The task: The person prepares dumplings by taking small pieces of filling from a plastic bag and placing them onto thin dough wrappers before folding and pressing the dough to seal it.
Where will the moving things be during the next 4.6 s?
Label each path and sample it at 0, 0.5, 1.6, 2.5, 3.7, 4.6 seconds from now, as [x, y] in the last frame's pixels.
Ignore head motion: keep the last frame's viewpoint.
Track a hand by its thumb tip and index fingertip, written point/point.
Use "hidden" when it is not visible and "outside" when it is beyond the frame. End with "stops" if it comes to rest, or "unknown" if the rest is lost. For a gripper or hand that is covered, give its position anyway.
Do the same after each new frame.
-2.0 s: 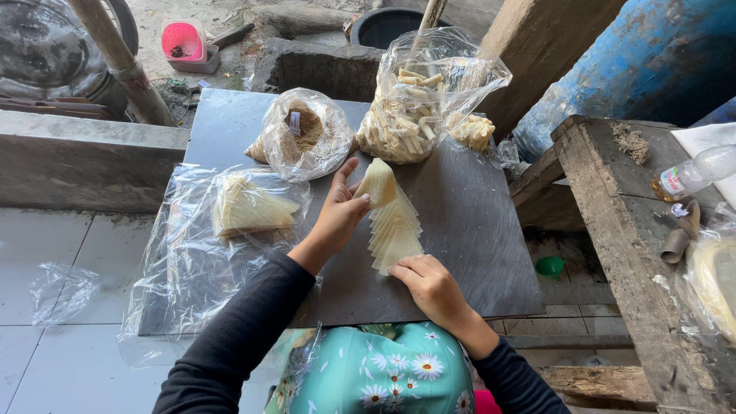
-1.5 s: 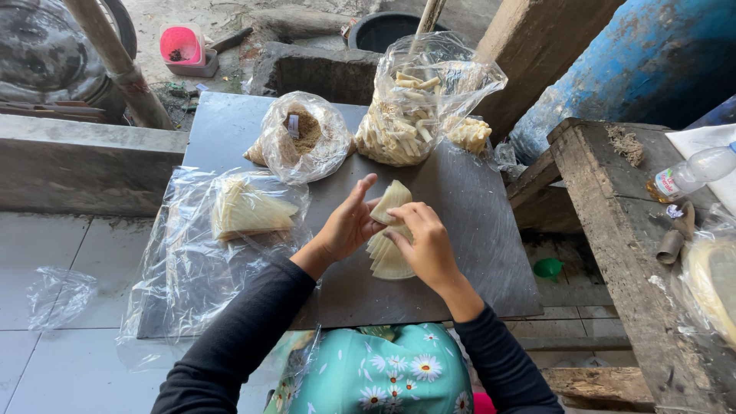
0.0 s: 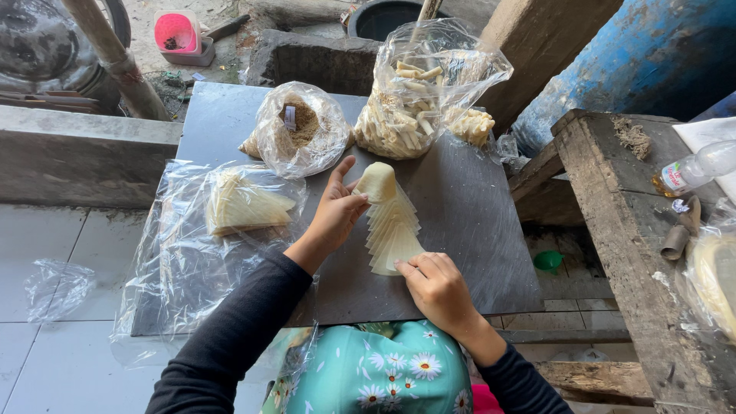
small stack of triangular dough wrappers: [377, 182] [376, 182] [401, 210] [400, 208] [383, 187] [386, 189]
left hand: [363, 197]/[352, 158] [364, 197]/[353, 158] [385, 227]/[390, 182] [390, 227]/[391, 178] [369, 201]/[359, 163] [371, 202]/[361, 163]
right hand: [407, 274]/[399, 263] [402, 281]/[393, 270] [399, 232]/[400, 218] [402, 226]/[401, 222] [415, 278]/[404, 268] [410, 291]/[399, 282]

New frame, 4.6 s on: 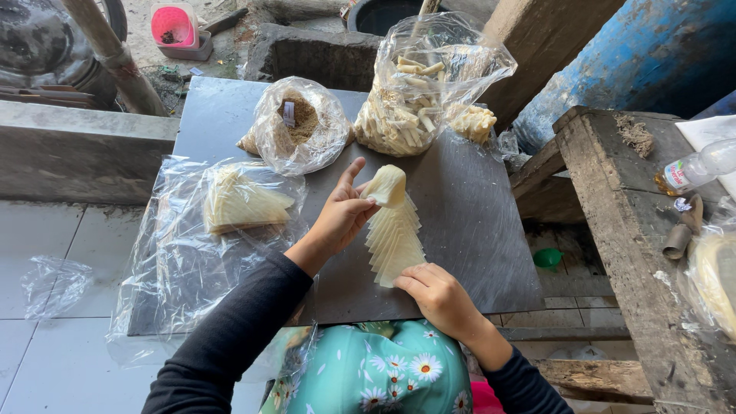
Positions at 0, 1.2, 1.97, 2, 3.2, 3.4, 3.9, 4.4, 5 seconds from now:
small stack of triangular dough wrappers: [386, 186] [393, 201] [376, 184] [376, 184] [391, 202] [394, 206] [397, 208] [382, 187] [384, 189]
triangular dough wrapper: hidden hidden [404, 265] [402, 267] [403, 281] [403, 281] [403, 281] hidden hidden
triangular dough wrapper: hidden hidden hidden hidden hidden hidden [423, 206] [410, 263] [399, 278]
left hand: [371, 200]/[361, 160] [387, 207]/[380, 168] [360, 189]/[347, 160] [360, 189]/[347, 160] [392, 209]/[389, 183] [393, 208]/[392, 184] [392, 212]/[395, 184] [370, 186]/[363, 163] [372, 187]/[365, 162]
right hand: [411, 289]/[400, 281] [402, 207]/[401, 209] [419, 279]/[408, 271] [419, 282]/[407, 273] [382, 224]/[395, 208] [405, 211]/[403, 204] [423, 211]/[415, 202] [424, 275]/[414, 269] [417, 287]/[404, 279]

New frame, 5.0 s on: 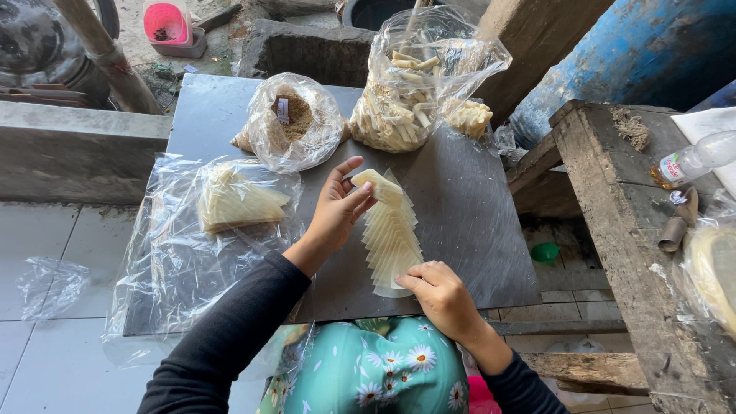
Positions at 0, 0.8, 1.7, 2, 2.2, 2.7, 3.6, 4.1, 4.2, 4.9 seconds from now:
triangular dough wrapper: hidden hidden [399, 214] [399, 218] [400, 217] [432, 221] [398, 282] stops
right hand: [414, 285]/[401, 278] [408, 288]/[395, 278] [409, 207]/[409, 195] [417, 209]/[423, 193] [414, 214]/[425, 201] [440, 218]/[447, 205] [406, 295]/[404, 287] [404, 298]/[403, 290] [404, 299]/[402, 290] [394, 312]/[401, 294]

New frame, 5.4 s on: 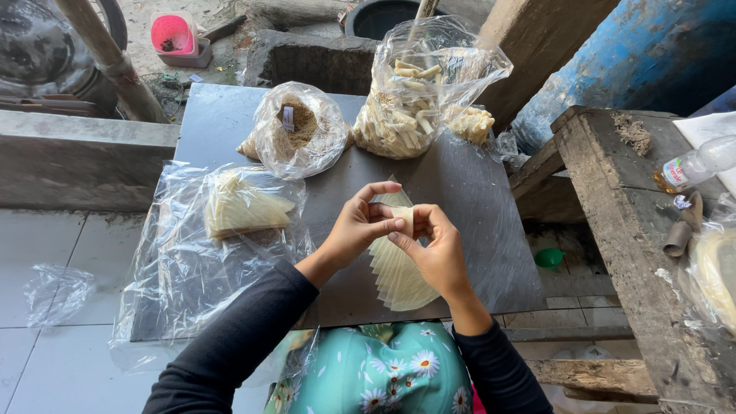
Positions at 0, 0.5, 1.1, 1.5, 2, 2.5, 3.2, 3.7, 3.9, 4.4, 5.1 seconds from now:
small stack of triangular dough wrappers: [397, 219] [389, 208] [383, 201] [384, 201] [411, 243] [412, 286] [406, 294] [416, 322] stops
triangular dough wrapper: hidden [437, 221] [407, 288] [405, 288] [412, 299] hidden hidden hidden hidden hidden hidden
left hand: [401, 222]/[398, 186] [388, 203]/[385, 177] [385, 201]/[379, 174] [385, 202]/[379, 174] [418, 262]/[428, 221] [389, 201]/[385, 178] [392, 204]/[389, 180] [393, 207]/[393, 185] [408, 235]/[409, 209] outside outside
right hand: [392, 233]/[404, 215] [445, 234]/[449, 225] [422, 300]/[415, 291] [418, 310]/[410, 298] [417, 249]/[419, 234] [431, 296]/[421, 288] [425, 309]/[418, 300] [492, 317]/[464, 294] [593, 365]/[557, 342] outside outside

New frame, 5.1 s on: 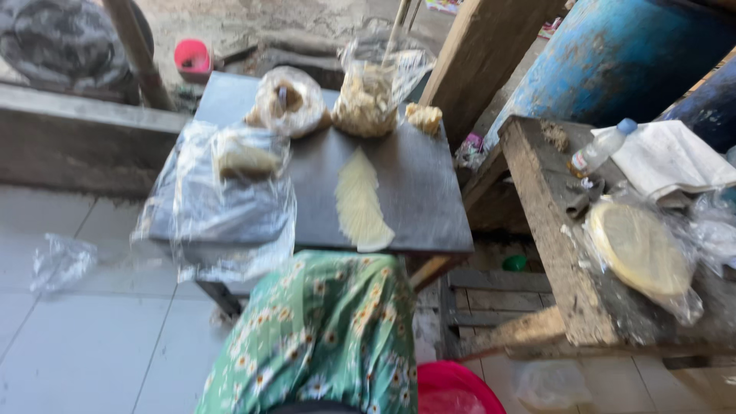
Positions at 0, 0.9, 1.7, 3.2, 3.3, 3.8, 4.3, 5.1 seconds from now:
small stack of triangular dough wrappers: [374, 236] [374, 236] [374, 236] [389, 239] [391, 240] [389, 240] [389, 240] [389, 234]
left hand: [218, 334]/[195, 347] [269, 272]/[255, 265] [376, 261]/[374, 234] [373, 262]/[388, 240] [372, 260]/[386, 241] [368, 260]/[382, 239] [364, 258]/[380, 239] [379, 227]/[384, 208]
right hand: [498, 370]/[485, 368] [485, 318]/[490, 319] [473, 137]/[463, 113] [417, 246]/[432, 222] [415, 250]/[432, 227] [408, 248]/[427, 227] [403, 247]/[425, 227] [395, 246]/[426, 222]

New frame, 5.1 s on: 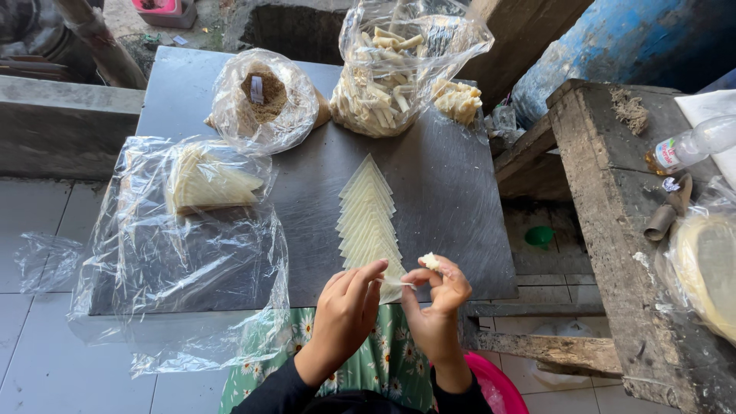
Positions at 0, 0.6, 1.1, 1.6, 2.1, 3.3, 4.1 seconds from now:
small pale piece of filling: [429, 261] [416, 276] [415, 272] [412, 271] [394, 279] [376, 258] [372, 246]
left hand: [378, 282]/[383, 261] [369, 301]/[373, 283] [365, 304]/[373, 284] [365, 305]/[372, 285] [360, 338]/[316, 248] [385, 291]/[349, 200] [388, 288]/[345, 198]
right hand: [401, 288]/[439, 266] [405, 296]/[427, 278] [401, 298]/[425, 278] [402, 299]/[423, 276] [423, 283]/[403, 276] [413, 261]/[381, 250] [397, 255]/[371, 241]

